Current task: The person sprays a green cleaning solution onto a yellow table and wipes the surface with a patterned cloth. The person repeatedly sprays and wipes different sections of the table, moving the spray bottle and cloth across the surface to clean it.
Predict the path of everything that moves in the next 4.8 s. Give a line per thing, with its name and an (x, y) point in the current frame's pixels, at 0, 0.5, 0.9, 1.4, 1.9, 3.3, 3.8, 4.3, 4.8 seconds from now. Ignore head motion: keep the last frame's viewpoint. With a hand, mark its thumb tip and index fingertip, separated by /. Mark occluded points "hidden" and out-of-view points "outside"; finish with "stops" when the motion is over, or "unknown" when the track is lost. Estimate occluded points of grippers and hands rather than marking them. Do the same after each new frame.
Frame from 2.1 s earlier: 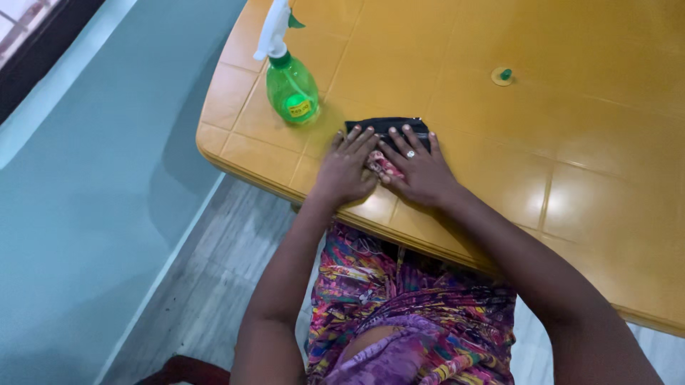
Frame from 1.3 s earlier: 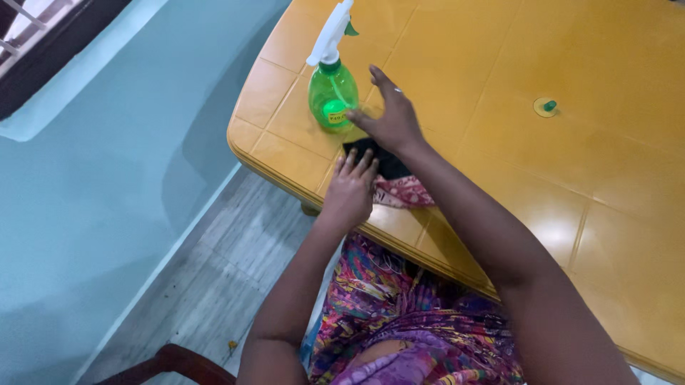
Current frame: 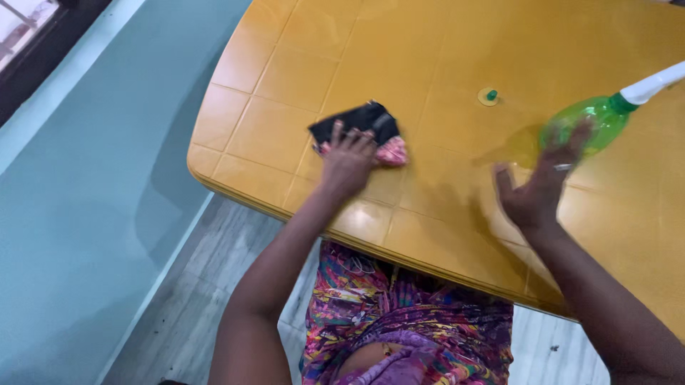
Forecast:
pink and black patterned cloth: (361, 136) (363, 143) (343, 114) (326, 145) (324, 150) (337, 171) (311, 96) (309, 196) (214, 125)
left hand: (382, 168)/(378, 146) (359, 164)/(355, 149) (305, 121)/(319, 98) (310, 159)/(311, 149) (317, 109)/(314, 106) (331, 180)/(320, 148) (318, 126)/(303, 92) (314, 233)/(297, 202) (217, 148)/(202, 125)
right hand: (497, 174)/(539, 135) (382, 165)/(376, 145) (371, 113)/(368, 103) (344, 163)/(347, 152) (352, 145)/(348, 126) (358, 158)/(349, 138) (317, 121)/(310, 96) (327, 233)/(310, 203) (222, 153)/(212, 129)

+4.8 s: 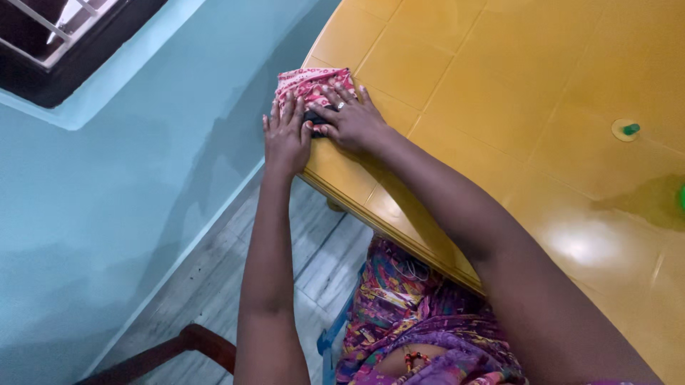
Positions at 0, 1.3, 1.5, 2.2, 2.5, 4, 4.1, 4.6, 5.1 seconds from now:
pink and black patterned cloth: (315, 101) (539, 279) (469, 259) outside outside (483, 170) (479, 174) (504, 99) (498, 233)
left hand: (311, 124)/(302, 97) (495, 312)/(542, 272) (442, 295)/(472, 256) outside (673, 352)/outside (467, 241)/(474, 187) (470, 246)/(467, 180) (496, 167)/(487, 96) (473, 299)/(472, 226)
right hand: (318, 132)/(311, 104) (507, 321)/(542, 286) (458, 301)/(477, 272) outside outside (511, 220)/(507, 200) (492, 210)/(488, 180) (485, 123)/(493, 90) (468, 275)/(477, 228)

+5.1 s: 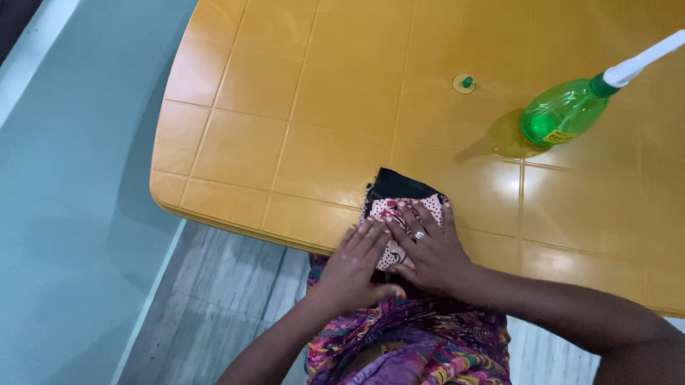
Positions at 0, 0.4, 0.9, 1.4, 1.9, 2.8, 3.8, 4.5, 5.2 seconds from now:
green spray bottle: (569, 109) (569, 109) (569, 109) (569, 109) (569, 109) (569, 109) (522, 75) (408, 92) (425, 81)
pink and black patterned cloth: (404, 217) (376, 82) (336, 72) (258, 62) (393, 43) (503, 200) (578, 178) (472, 192) outside
left hand: (401, 288)/(378, 220) (350, 191)/(305, 152) (356, 191)/(302, 151) (356, 191)/(302, 151) (353, 194)/(301, 156) (445, 195)/(432, 158) (515, 110)/(493, 53) (415, 122)/(382, 72) (434, 120)/(401, 63)
right hand: (394, 265)/(386, 219) (358, 111)/(357, 83) (329, 99)/(325, 75) (245, 100)/(242, 77) (366, 62)/(375, 38) (472, 234)/(484, 206) (561, 204)/(560, 174) (452, 224)/(450, 191) (479, 4)/outside

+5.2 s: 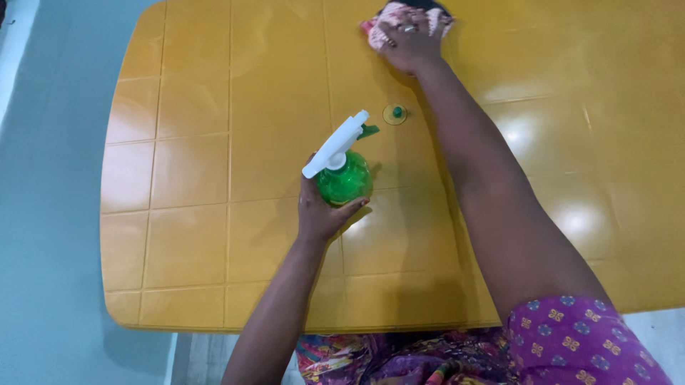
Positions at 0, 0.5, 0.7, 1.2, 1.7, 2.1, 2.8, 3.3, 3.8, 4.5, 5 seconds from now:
green spray bottle: (341, 173) (338, 176) (339, 172) (335, 173) (362, 179) (330, 182) (319, 198) (307, 159) (302, 155) (325, 204) (325, 200)
pink and black patterned cloth: (407, 24) (621, 86) (624, 166) (452, 248) (540, 219) (458, 187) (430, 232) (569, 137) (539, 152) (609, 87) (353, 51)
left hand: (367, 201)/(316, 155) (363, 201)/(313, 157) (365, 197)/(312, 155) (360, 198)/(311, 156) (378, 210)/(332, 160) (349, 214)/(308, 160) (364, 217)/(274, 176) (303, 181)/(272, 139) (347, 141)/(237, 156) (342, 187)/(285, 144) (343, 201)/(305, 136)
right hand: (389, 47)/(392, 25) (588, 82)/(608, 63) (575, 165)/(607, 143) (442, 283)/(443, 254) (497, 247)/(520, 214) (450, 223)/(446, 191) (409, 275)/(411, 234) (540, 170)/(549, 139) (505, 186)/(515, 153) (549, 76)/(565, 51) (358, 56)/(355, 33)

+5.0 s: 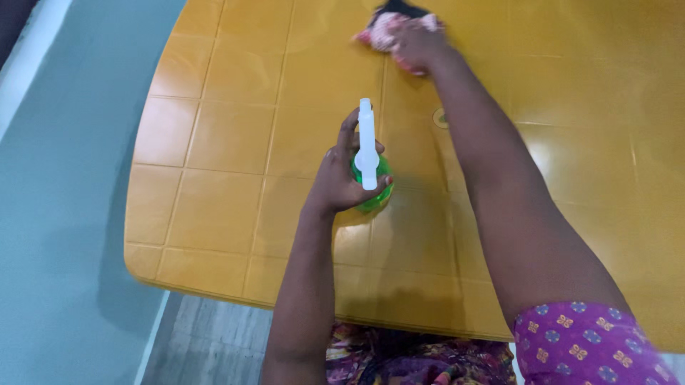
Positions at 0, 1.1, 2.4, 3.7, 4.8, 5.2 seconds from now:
green spray bottle: (369, 176) (369, 174) (348, 180) (288, 171) (297, 152) (305, 161)
pink and black patterned cloth: (400, 33) (617, 228) outside (679, 108) (281, 70) (590, 31)
left hand: (388, 179)/(360, 108) (386, 156)/(345, 96) (361, 169)/(334, 106) (281, 153)/(233, 106) (299, 134)/(248, 87) (310, 145)/(264, 94)
right hand: (406, 39)/(405, 15) (563, 243)/(579, 215) (668, 233)/outside (631, 129)/(635, 106) (293, 86)/(282, 77) (573, 64)/(574, 38)

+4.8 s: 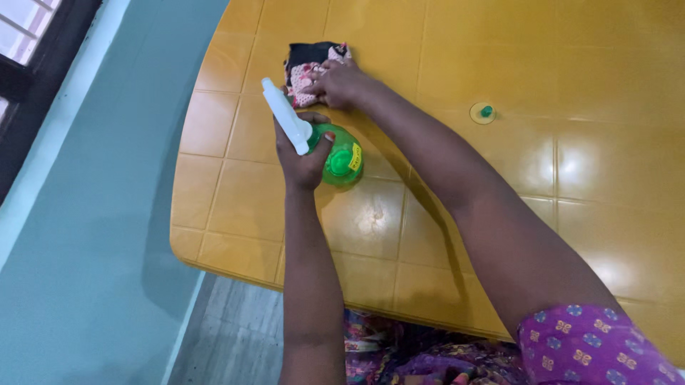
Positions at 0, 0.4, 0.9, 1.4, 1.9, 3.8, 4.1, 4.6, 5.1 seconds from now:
green spray bottle: (330, 151) (336, 159) (335, 162) (350, 161) (322, 161) (321, 140) (322, 142) (334, 147) (339, 150)
pink and black patterned cloth: (318, 74) (632, 47) (443, 249) outside (442, 267) outside outside outside (461, 272)
left hand: (333, 134)/(291, 89) (342, 144)/(305, 95) (339, 148)/(304, 99) (356, 148)/(325, 98) (325, 140)/(283, 103) (325, 119)/(277, 92) (326, 126)/(276, 93) (334, 139)/(298, 95) (342, 139)/(306, 98)
right hand: (328, 90)/(319, 81) (611, 80)/(614, 53) (468, 273)/(452, 255) outside (460, 299)/(445, 280) outside (677, 131)/outside outside (466, 308)/(465, 283)

